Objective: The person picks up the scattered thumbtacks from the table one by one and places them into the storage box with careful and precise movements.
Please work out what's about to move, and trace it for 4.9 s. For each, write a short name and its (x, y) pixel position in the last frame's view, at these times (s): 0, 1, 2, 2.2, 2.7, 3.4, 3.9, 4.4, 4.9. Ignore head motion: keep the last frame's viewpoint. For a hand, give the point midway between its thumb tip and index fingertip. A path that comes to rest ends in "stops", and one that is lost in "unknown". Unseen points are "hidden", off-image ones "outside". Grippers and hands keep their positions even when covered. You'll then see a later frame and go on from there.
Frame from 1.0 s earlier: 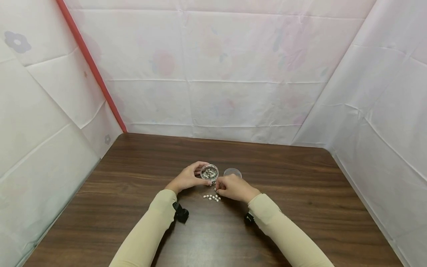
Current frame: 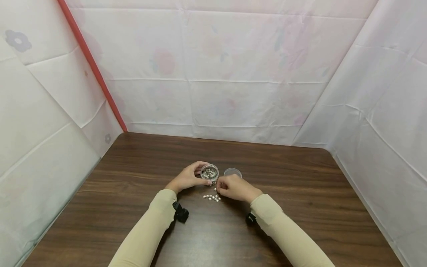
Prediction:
small silver thumbtack: (218, 188) (215, 176) (210, 170) hidden hidden hidden hidden hidden hidden
right hand: (213, 190) (209, 178) (204, 172) (207, 173) (212, 180) (210, 188) stops

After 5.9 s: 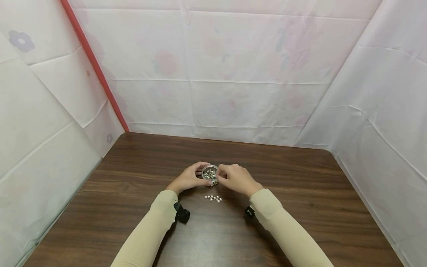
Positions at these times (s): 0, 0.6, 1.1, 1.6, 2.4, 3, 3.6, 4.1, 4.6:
small silver thumbtack: (217, 176) (212, 170) (210, 170) hidden hidden hidden hidden hidden hidden
small silver thumbtack: (221, 200) (221, 200) (221, 200) (221, 200) (221, 200) (220, 199) (221, 199) (221, 197) (220, 186)
right hand: (211, 178) (206, 173) (204, 171) (208, 175) (211, 193) (215, 201) (216, 201) (215, 200) (213, 188)

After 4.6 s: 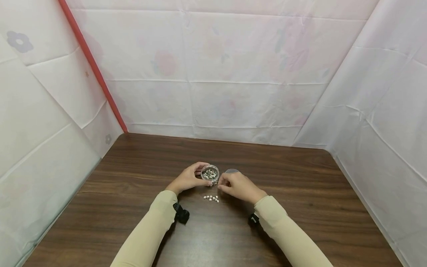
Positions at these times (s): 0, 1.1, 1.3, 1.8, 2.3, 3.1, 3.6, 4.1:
small silver thumbtack: (219, 186) (209, 171) (208, 171) hidden hidden hidden hidden hidden
right hand: (213, 188) (203, 173) (202, 173) (204, 174) (209, 181) (212, 196) (212, 202) (212, 202)

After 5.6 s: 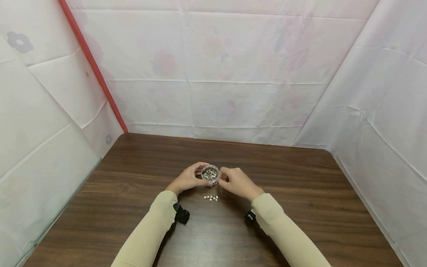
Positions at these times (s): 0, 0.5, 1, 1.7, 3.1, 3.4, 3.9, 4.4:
small silver thumbtack: (218, 179) (214, 172) (210, 169) hidden hidden hidden hidden hidden
right hand: (212, 181) (207, 175) (204, 173) (206, 177) (210, 200) stops

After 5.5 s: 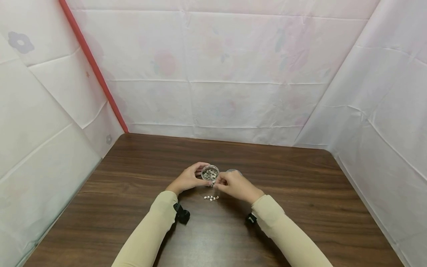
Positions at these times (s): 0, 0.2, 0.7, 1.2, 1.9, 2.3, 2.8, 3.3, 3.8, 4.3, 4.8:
small silver thumbtack: (217, 184) (216, 178) (213, 170) (211, 168) hidden hidden hidden hidden hidden hidden hidden
right hand: (210, 187) (209, 181) (208, 173) (206, 170) (207, 172) (209, 179) (210, 186) (211, 194) (210, 198) stops

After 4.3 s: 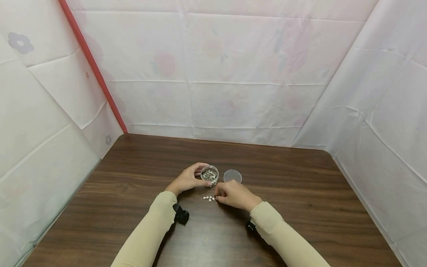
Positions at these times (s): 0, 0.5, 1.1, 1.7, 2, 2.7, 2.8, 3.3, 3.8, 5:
small silver thumbtack: (216, 197) (216, 197) (216, 196) (217, 193) (217, 188) (214, 173) (214, 172) (212, 170) (211, 169) hidden
right hand: (210, 198) (210, 199) (211, 198) (213, 195) (211, 190) (209, 175) (209, 175) (206, 172) (205, 171) (206, 193)

